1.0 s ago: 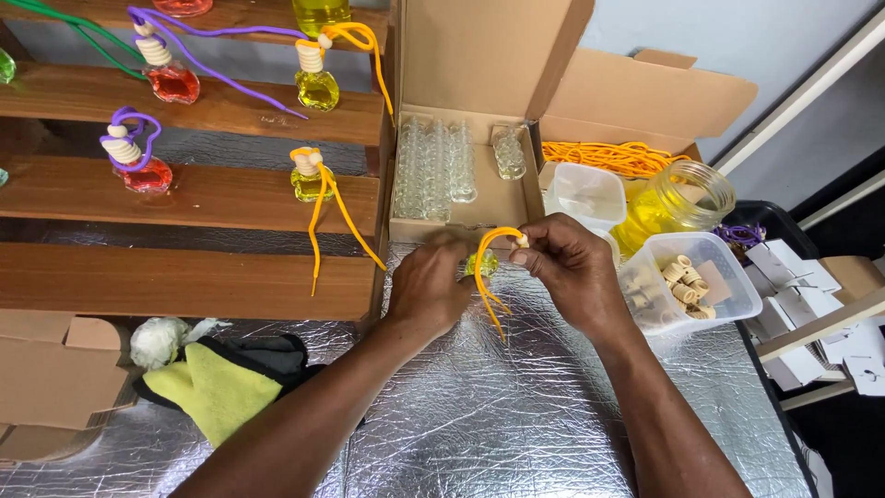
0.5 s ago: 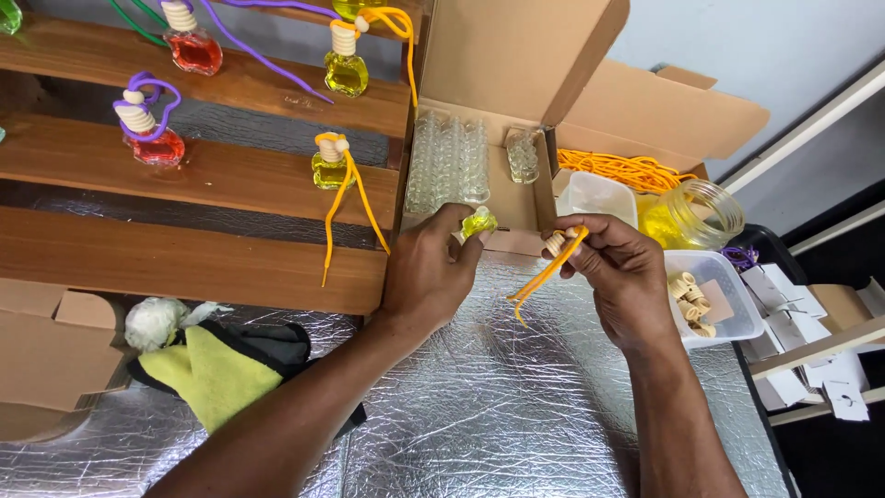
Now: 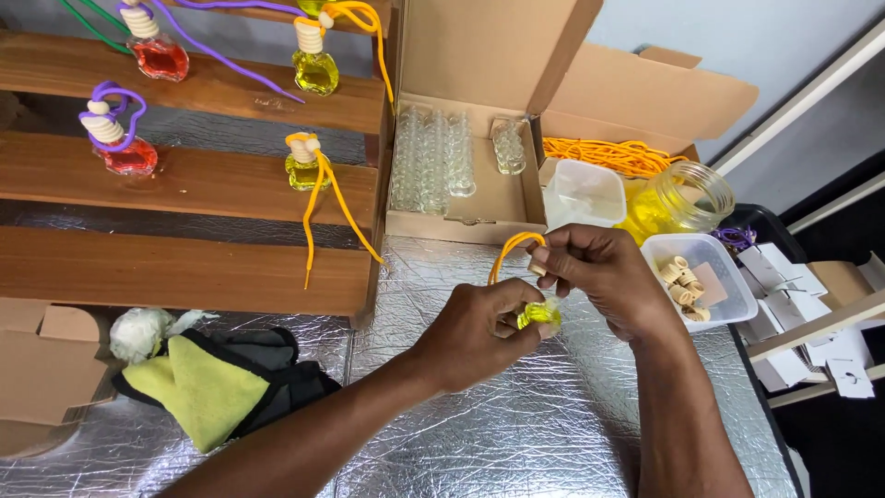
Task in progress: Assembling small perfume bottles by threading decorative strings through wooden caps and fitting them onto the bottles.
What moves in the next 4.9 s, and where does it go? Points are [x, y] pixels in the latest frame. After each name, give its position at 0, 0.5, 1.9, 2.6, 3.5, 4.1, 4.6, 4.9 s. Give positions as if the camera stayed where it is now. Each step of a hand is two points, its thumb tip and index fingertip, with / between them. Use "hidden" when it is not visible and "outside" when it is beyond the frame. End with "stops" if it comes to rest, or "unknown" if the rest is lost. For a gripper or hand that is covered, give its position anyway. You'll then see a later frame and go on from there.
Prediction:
small glass bottle of yellow perfume: [539, 315] [510, 282] [495, 280] [497, 282] [497, 281] [490, 272] [496, 281] [501, 282]
wooden cap with orange string: [539, 261] [526, 262] [519, 263] [518, 280] [522, 281] [513, 261] [519, 271] [522, 274]
left hand: [538, 328]/[545, 308] [511, 296]/[516, 273] [499, 281]/[509, 274] [501, 283]/[509, 274] [501, 288]/[511, 278] [494, 275]/[504, 264] [498, 283]/[511, 271] [497, 285]/[513, 274]
right hand: [533, 253]/[531, 252] [530, 263]/[520, 242] [519, 272]/[513, 211] [514, 265]/[541, 286] [517, 274]/[527, 269] [541, 276]/[516, 229] [540, 254]/[535, 244] [545, 267]/[533, 273]

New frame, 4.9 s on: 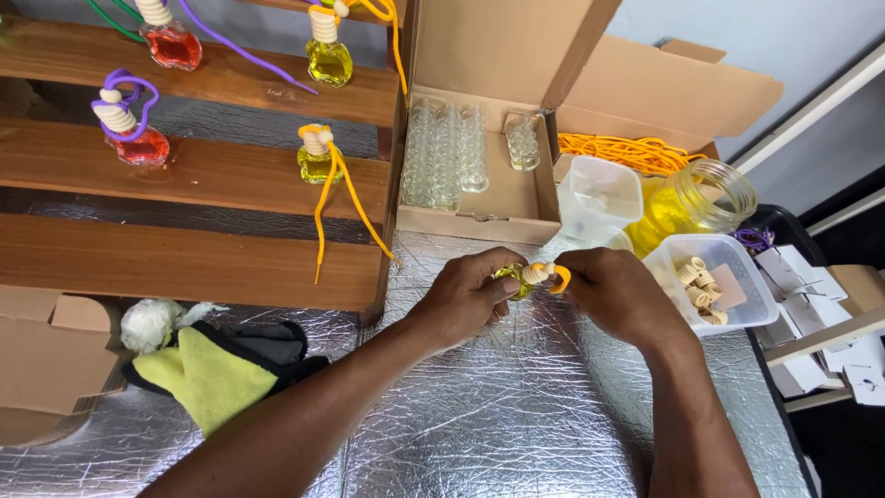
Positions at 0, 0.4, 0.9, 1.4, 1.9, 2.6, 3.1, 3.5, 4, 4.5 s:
small glass bottle of yellow perfume: [513, 281] [510, 276] [508, 276] [511, 281] [519, 280] [526, 294] [522, 283] [509, 260] [515, 261] [484, 252]
wooden cap with orange string: [535, 273] [530, 266] [531, 266] [533, 273] [545, 267] hidden hidden [529, 246] [529, 245] [509, 245]
left hand: [510, 283]/[526, 272] [512, 275]/[524, 269] [513, 279]/[524, 269] [513, 284]/[525, 275] [521, 284]/[534, 276] [536, 302]/[547, 295] [526, 293]/[536, 283] [513, 265]/[521, 255] [521, 267]/[522, 246] [488, 263]/[482, 239]
right hand: [559, 267]/[546, 272] [533, 274]/[517, 251] [530, 278]/[520, 252] [531, 277]/[522, 265] [532, 270]/[533, 260] [531, 257]/[567, 297] [536, 246]/[565, 294] [542, 241]/[540, 259] [572, 218]/[566, 240] [607, 204]/[595, 220]

